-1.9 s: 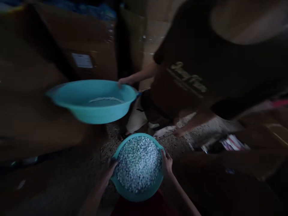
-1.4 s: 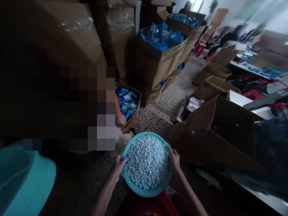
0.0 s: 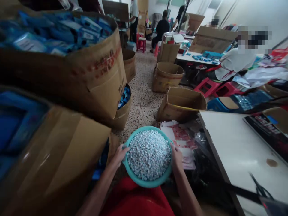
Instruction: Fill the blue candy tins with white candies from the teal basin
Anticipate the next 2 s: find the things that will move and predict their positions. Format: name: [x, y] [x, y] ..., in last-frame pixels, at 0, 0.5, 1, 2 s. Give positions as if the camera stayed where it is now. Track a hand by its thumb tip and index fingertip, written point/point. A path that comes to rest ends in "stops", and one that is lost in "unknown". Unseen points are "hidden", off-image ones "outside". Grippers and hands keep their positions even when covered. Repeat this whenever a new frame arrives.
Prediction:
teal basin of white candies: [148, 156] [153, 88] [151, 60] [144, 36]
left hand: [128, 146]/[128, 146] [141, 84]/[140, 85] [142, 58]/[141, 60] [139, 33]/[139, 35]
right hand: [171, 142]/[171, 149] [168, 82]/[168, 87] [161, 56]/[161, 60] [151, 34]/[151, 37]

